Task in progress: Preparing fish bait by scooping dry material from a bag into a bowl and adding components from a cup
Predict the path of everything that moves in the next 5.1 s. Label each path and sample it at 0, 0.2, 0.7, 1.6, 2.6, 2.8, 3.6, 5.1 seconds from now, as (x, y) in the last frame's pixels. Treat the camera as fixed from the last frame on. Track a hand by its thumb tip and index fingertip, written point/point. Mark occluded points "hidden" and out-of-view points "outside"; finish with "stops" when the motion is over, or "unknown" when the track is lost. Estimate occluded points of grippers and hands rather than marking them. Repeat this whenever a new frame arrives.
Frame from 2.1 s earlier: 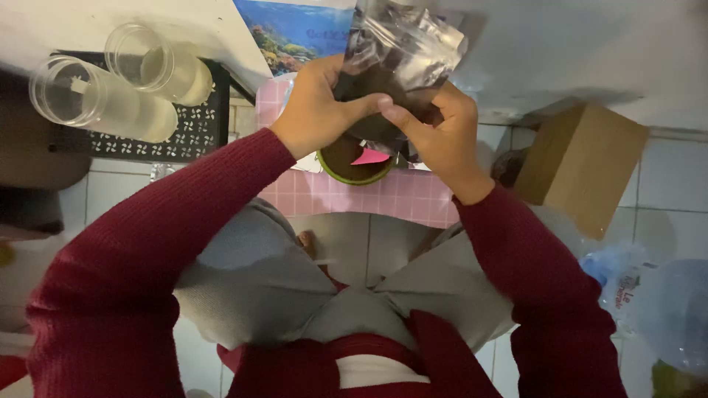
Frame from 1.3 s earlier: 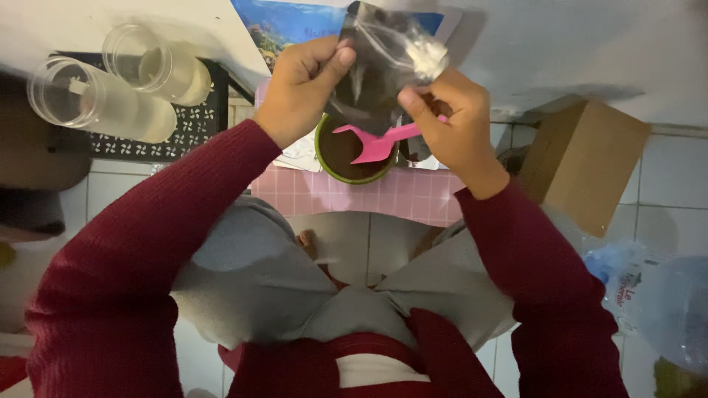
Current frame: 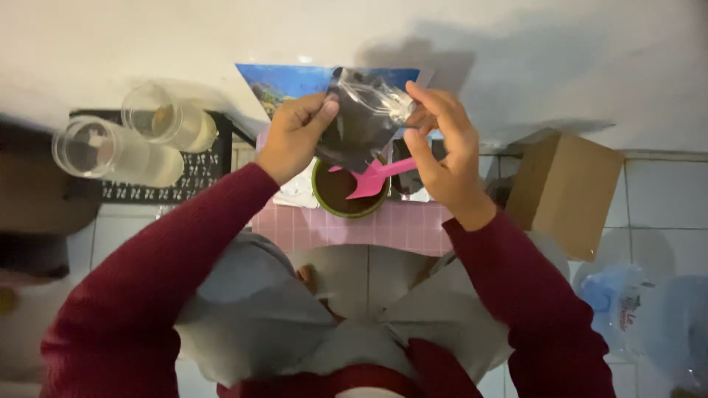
clear and silver zip pouch: (366, 116) (364, 122) (362, 125) (353, 127) (345, 139) (341, 136) (311, 145) (301, 148)
pink plastic scoop: (375, 177) (375, 177) (375, 177) (375, 177) (375, 177) (375, 177) (371, 172) (407, 161)
left hand: (328, 101)/(338, 113) (337, 109)/(343, 121) (337, 107)/(339, 126) (340, 100)/(352, 106) (365, 169)/(364, 93) (358, 172)/(351, 102) (323, 186)/(314, 124) (296, 184)/(296, 134)
right hand: (405, 126)/(411, 79) (400, 123)/(388, 113) (410, 125)/(391, 105) (395, 136)/(379, 129) (362, 143)/(355, 149) (354, 151)/(351, 158) (398, 177)/(395, 164) (443, 175)/(443, 157)

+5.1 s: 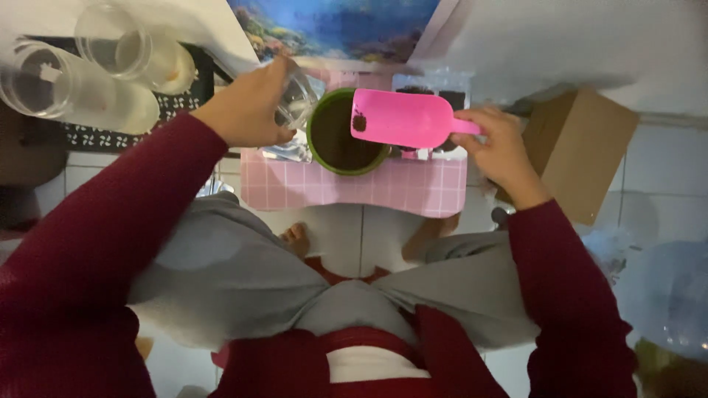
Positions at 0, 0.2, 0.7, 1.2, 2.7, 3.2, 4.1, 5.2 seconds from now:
clear and silver zip pouch: (297, 97) (301, 93) (316, 92) (328, 91) (301, 90) (299, 91) (299, 83) (333, 92)
pink plastic scoop: (412, 119) (421, 103) (420, 79) (413, 73) (391, 114) (370, 120) (407, 113) (424, 78)
left hand: (292, 140)/(291, 81) (297, 136)/(293, 53) (310, 133)/(319, 64) (346, 126)/(343, 46) (311, 126)/(292, 80) (305, 127)/(292, 68) (308, 123)/(289, 61) (342, 133)/(335, 63)
right hand: (452, 136)/(454, 116) (466, 125)/(468, 106) (473, 98)/(475, 77) (483, 76)/(469, 68) (435, 113)/(422, 107) (408, 122)/(396, 119) (448, 128)/(450, 109) (486, 80)/(479, 68)

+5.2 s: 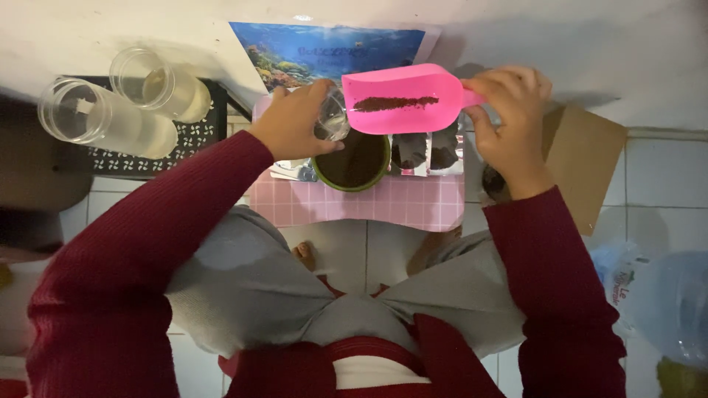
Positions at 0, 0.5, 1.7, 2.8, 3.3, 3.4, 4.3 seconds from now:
clear and silver zip pouch: (333, 114) (335, 116) (326, 110) (302, 121) (303, 119) (303, 118) (321, 110)
pink plastic scoop: (412, 98) (403, 98) (409, 81) (366, 144) (381, 141) (387, 139) (420, 86)
left hand: (342, 150)/(334, 89) (345, 151)/(334, 98) (333, 145)/(320, 96) (304, 153)/(294, 111) (305, 153)/(292, 79) (303, 151)/(295, 86) (328, 142)/(316, 67)
right hand: (466, 98)/(460, 88) (463, 100)/(451, 88) (456, 92)/(463, 80) (404, 145)/(387, 136) (420, 141)/(409, 130) (423, 137)/(417, 128) (472, 108)/(469, 90)

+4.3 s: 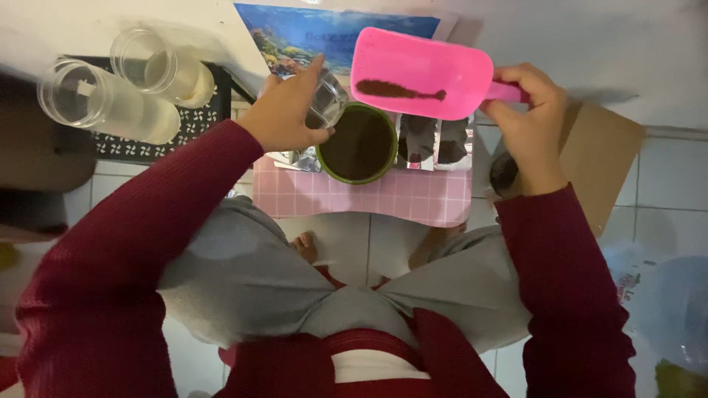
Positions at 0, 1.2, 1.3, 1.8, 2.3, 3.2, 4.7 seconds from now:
pink plastic scoop: (431, 77) (405, 81) (402, 83) (397, 89) (397, 93) (403, 92) (411, 115)
left hand: (333, 133)/(323, 54) (348, 136)/(336, 84) (348, 136)/(333, 87) (343, 138)/(343, 79) (342, 140)/(345, 80) (340, 140)/(330, 87) (332, 129)/(313, 80)
right hand: (485, 103)/(483, 83) (482, 91)/(461, 75) (481, 88)/(459, 78) (479, 87)/(450, 85) (480, 87)/(450, 87) (481, 93)/(457, 86) (470, 118)/(446, 103)

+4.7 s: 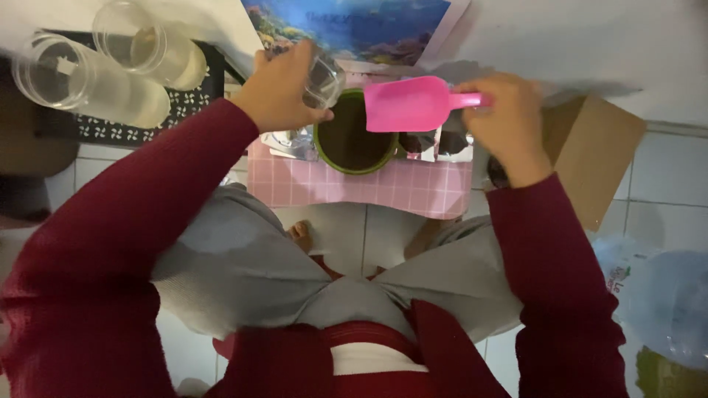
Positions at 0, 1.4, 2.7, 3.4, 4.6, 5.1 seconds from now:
clear and silver zip pouch: (323, 81) (321, 100) (333, 95) (338, 98) (320, 98) (317, 96)
pink plastic scoop: (416, 104) (425, 83) (404, 78) (404, 81) (388, 116) (380, 120)
left hand: (333, 117)/(313, 63) (321, 136)/(313, 86) (343, 133)/(333, 72) (343, 130)/(340, 66) (311, 132)/(310, 86) (312, 131)/(307, 83)
right hand: (477, 109)/(453, 92) (478, 111)/(474, 83) (476, 90)/(456, 73) (489, 81)/(453, 80) (441, 116)/(419, 105) (426, 120)/(407, 111)

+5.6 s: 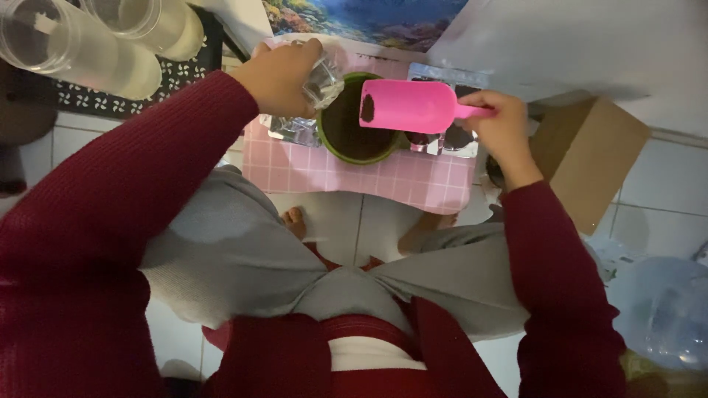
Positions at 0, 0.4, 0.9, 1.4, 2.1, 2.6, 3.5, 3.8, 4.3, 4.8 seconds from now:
clear and silver zip pouch: (323, 82) (330, 85) (343, 82) (344, 83) (345, 73) (344, 80) (324, 16) (368, 40) (397, 40) (406, 67)
pink plastic scoop: (417, 107) (447, 91) (459, 72) (449, 71) (434, 51) (426, 58) (385, 130) (387, 143) stops
left hand: (312, 115)/(312, 69) (320, 122)/(325, 72) (341, 124)/(338, 65) (352, 124)/(338, 69) (350, 113)/(339, 43) (348, 113)/(349, 48) (357, 20)/outside (397, 45)/(349, 13) (392, 103)/(387, 76) (387, 112)/(394, 94)
right hand: (460, 126)/(458, 103) (500, 122)/(497, 92) (514, 100)/(514, 69) (522, 75)/(510, 64) (522, 67)/(495, 52) (520, 75)/(489, 65) (414, 107)/(399, 62) (376, 104)/(384, 58) (394, 101)/(403, 93) (393, 97)/(414, 75)

